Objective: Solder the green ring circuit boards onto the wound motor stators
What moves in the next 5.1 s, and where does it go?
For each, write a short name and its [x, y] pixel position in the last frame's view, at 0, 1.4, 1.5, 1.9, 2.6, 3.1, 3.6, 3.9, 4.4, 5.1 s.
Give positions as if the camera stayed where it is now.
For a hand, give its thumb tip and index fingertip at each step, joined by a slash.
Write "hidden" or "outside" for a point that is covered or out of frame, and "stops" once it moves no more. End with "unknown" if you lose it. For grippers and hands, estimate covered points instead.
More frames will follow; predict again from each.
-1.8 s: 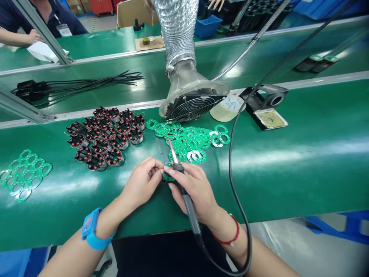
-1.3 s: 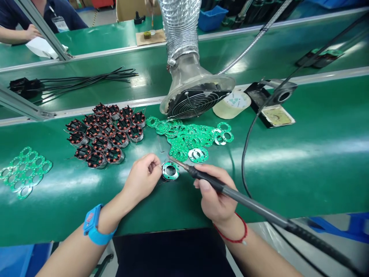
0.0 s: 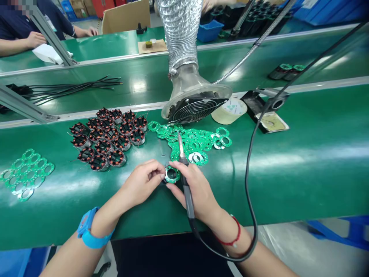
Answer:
soldering iron: [187, 189] [235, 204] [236, 206] [192, 188] [194, 199] [192, 184] [201, 186] [243, 172] [236, 163] [208, 168]
wound stator with green ring board: [171, 174] [171, 175] [171, 174] [171, 173] [173, 175] [177, 169] [175, 172] [169, 162] [155, 85] [125, 96]
wound motor stator: [137, 138] [137, 138] [137, 138] [137, 138] [137, 138] [137, 138] [137, 138] [137, 138] [137, 138] [144, 149]
left hand: [162, 174]/[163, 178] [159, 171]/[159, 177] [159, 171]/[159, 176] [161, 172]/[161, 170] [173, 182]/[177, 166] [168, 185]/[171, 164] [172, 182]/[172, 157] [169, 166]/[168, 151] [157, 89]/[151, 85] [145, 154]/[143, 148]
right hand: [171, 181]/[172, 161] [203, 191]/[192, 181] [202, 191]/[195, 178] [177, 177]/[175, 159] [178, 186]/[179, 169] [176, 175]/[180, 157] [184, 176]/[188, 156] [222, 160]/[229, 141] [224, 154]/[227, 139] [199, 161]/[196, 151]

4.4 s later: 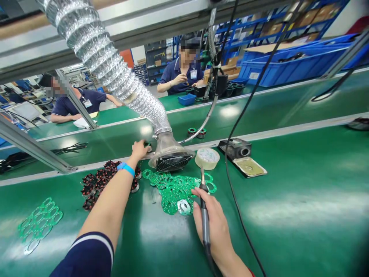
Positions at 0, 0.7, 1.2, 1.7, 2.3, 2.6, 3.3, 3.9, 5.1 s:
soldering iron: [205, 214] [188, 218] [174, 216] [171, 227] [210, 260] [224, 263] [221, 263] [221, 270] [184, 245]
wound stator with green ring board: [146, 145] [119, 163] stops
wound motor stator: [134, 185] [137, 197] [153, 218] [140, 230] [150, 239] [155, 240] [155, 236] [155, 236] [164, 240]
green ring circuit board: hidden hidden [164, 212] [159, 219] stops
left hand: [150, 146]/[146, 142] [137, 202]/[137, 195] [152, 230]/[154, 208] [135, 238]/[146, 223] [150, 253]/[159, 231] [157, 254]/[165, 232] [157, 249]/[164, 227] [158, 248]/[164, 227] [163, 253]/[169, 231]
right hand: [196, 204]/[194, 190] [180, 211]/[176, 200] [167, 215]/[170, 201] [160, 226]/[162, 210] [189, 243]/[187, 236] [200, 245]/[197, 243] [197, 246]/[193, 242] [197, 246]/[194, 238] [166, 245]/[168, 218]

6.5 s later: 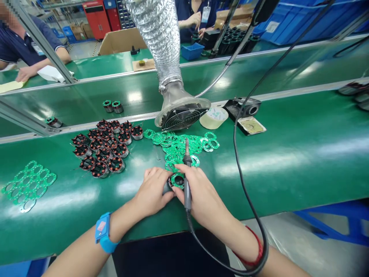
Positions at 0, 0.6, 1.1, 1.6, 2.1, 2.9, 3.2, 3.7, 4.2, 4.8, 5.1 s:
soldering iron: [187, 185] [198, 193] [199, 198] [183, 185] [184, 188] [225, 204] [223, 201] [187, 189] [190, 186] [207, 197] [224, 201]
left hand: [171, 191]/[174, 177] [178, 191]/[183, 177] [178, 188]/[183, 170] [157, 188]/[160, 188] [168, 176]/[164, 179] [160, 176]/[160, 180] stops
right hand: [177, 186]/[173, 167] [186, 188]/[189, 173] [186, 189]/[189, 176] [172, 183]/[168, 168] [172, 187]/[171, 171] [203, 195]/[192, 189] [196, 189]/[192, 176] [175, 185]/[169, 168] [174, 182]/[174, 164] [189, 185]/[186, 172] [202, 194]/[191, 187]

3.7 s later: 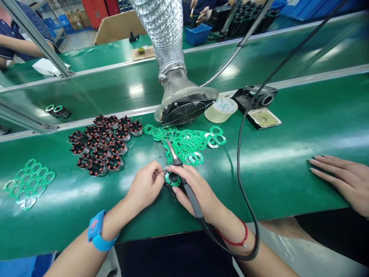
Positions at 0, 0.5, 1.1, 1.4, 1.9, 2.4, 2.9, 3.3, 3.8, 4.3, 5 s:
soldering iron: [189, 191] [192, 187] [211, 201] [230, 207] [199, 196] [188, 188] [187, 199] [217, 201] [233, 210] [209, 194] [193, 194]
left hand: [162, 174]/[162, 177] [161, 176]/[163, 181] [160, 175]/[162, 180] [160, 176]/[161, 180] [160, 176]/[161, 180] [161, 177]/[163, 181] [165, 176]/[165, 179] [163, 175]/[162, 180] [162, 174]/[161, 180] [161, 175]/[162, 179] [174, 186]/[179, 166]
right hand: [176, 185]/[169, 167] [175, 182]/[175, 163] [191, 187]/[187, 173] [206, 198]/[193, 189] [184, 184]/[178, 167] [172, 182]/[172, 162] [176, 189]/[167, 175] [193, 188]/[190, 173] [205, 198]/[194, 188] [190, 180]/[190, 162] [174, 185]/[178, 165]

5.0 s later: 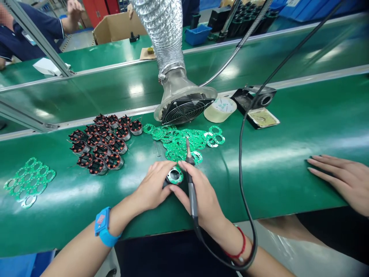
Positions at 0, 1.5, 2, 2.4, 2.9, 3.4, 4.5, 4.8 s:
soldering iron: [192, 192] [212, 184] [208, 181] [188, 157] [181, 180] [194, 185] [223, 200] [225, 197]
wound motor stator: [174, 177] [136, 101] [124, 101] stops
wound motor stator: [135, 128] [135, 128] [139, 134] [153, 170] [154, 168] [155, 183] [157, 174] [158, 175]
green ring circuit board: [175, 175] [136, 98] [124, 98] stops
left hand: [173, 185]/[178, 164] [140, 100]/[133, 93] [143, 142]/[141, 140] [141, 176]/[151, 164] [160, 176]/[158, 160] [154, 194]/[162, 173] [156, 181]/[165, 165] [156, 180]/[166, 166]
right hand: [174, 184]/[178, 164] [199, 171]/[199, 155] [195, 169]/[196, 157] [175, 159]/[184, 145] [182, 180]/[169, 168] [177, 181]/[180, 164] [198, 188]/[193, 179] [198, 187]/[194, 182]

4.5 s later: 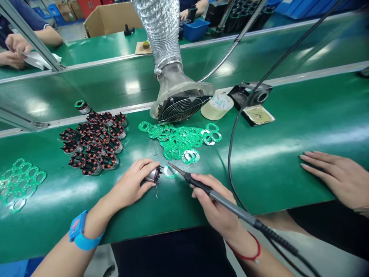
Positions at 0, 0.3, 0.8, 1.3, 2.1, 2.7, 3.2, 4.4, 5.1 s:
soldering iron: [220, 199] [222, 196] [223, 198] [201, 197] [186, 187] [184, 188] [199, 193] [197, 189] [199, 199]
wound motor stator: [153, 174] [154, 175] [154, 175] [154, 176] [164, 181] [166, 181] [166, 182] [175, 187] [170, 186]
green ring circuit board: [171, 171] [171, 171] [171, 171] [171, 171] [169, 190] [172, 176] [175, 181] [177, 186] [172, 184]
left hand: [153, 181]/[161, 164] [153, 180]/[163, 165] [152, 179]/[163, 167] [154, 181]/[161, 168] [166, 191]/[164, 175] [166, 192]/[164, 177] [150, 191]/[166, 171] [180, 196]/[180, 177] [173, 192]/[179, 178]
right hand: [195, 187]/[190, 178] [195, 186]/[191, 181] [197, 187]/[193, 180] [187, 184]/[180, 175] [172, 186]/[172, 166] [182, 185]/[164, 172] [178, 187]/[175, 170] [185, 187]/[184, 169] [184, 190]/[183, 179]

